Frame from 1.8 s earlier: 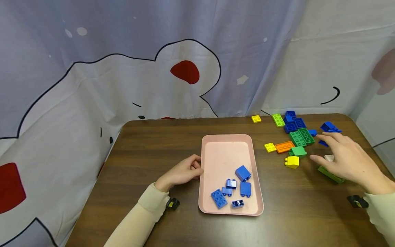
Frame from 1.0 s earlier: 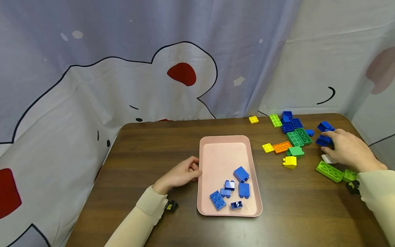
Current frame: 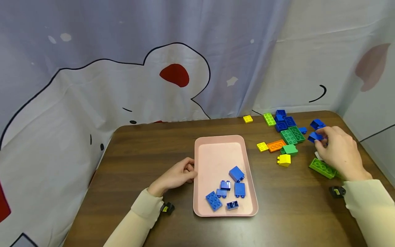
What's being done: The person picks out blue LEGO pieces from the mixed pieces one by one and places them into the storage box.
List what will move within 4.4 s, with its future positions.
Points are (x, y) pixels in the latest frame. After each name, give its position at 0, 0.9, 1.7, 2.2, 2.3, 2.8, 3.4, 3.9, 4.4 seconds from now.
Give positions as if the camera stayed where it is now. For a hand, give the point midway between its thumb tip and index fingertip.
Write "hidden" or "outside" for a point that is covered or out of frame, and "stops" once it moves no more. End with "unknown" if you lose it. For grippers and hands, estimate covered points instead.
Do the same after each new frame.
small blue brick: (315, 137) (253, 170) (233, 193) (231, 200) stops
right hand: (311, 137) (252, 170) (230, 192) (227, 193) (232, 189) (266, 164) (303, 138) (315, 132) (317, 137)

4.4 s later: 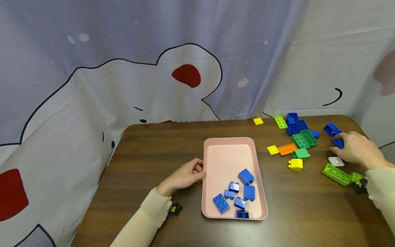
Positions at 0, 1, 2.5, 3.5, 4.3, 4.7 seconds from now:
large blue brick: (338, 143) (312, 146) (256, 209) stops
right hand: (331, 142) (302, 144) (245, 209) (270, 163) (312, 134) (322, 128)

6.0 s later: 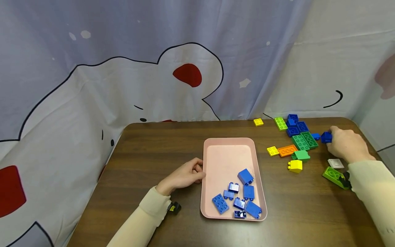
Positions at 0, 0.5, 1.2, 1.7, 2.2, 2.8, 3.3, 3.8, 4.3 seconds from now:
small blue brick: (330, 139) (326, 144) (269, 160) (249, 182) (242, 193) stops
small blue brick: (326, 137) (326, 139) (327, 142) (327, 142) (327, 142) (327, 142) (327, 142) (327, 142) (327, 149)
right hand: (327, 138) (318, 144) (260, 161) (241, 183) (234, 187) (259, 174) (290, 154) (310, 143) (319, 147)

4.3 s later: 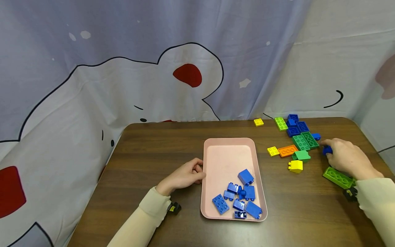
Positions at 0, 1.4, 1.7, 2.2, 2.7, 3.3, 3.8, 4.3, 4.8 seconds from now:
small blue brick: (328, 150) (260, 161) (249, 167) (240, 176) (231, 171) stops
right hand: (320, 148) (252, 161) (241, 168) (233, 177) (226, 179) (232, 174) (253, 155) (289, 133) (308, 133)

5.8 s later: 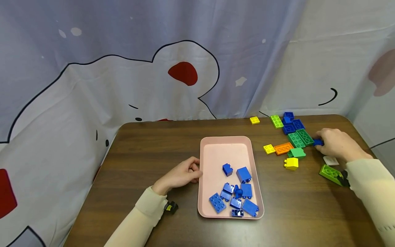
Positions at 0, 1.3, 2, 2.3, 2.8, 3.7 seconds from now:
small blue brick: (318, 142) (262, 160) (241, 177) (236, 182) (233, 180) (233, 180)
right hand: (310, 142) (254, 161) (234, 178) (228, 180) (229, 178) (261, 148)

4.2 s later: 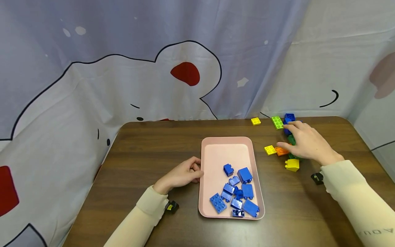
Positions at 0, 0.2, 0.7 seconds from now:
right hand: (277, 135) (280, 132) (286, 129)

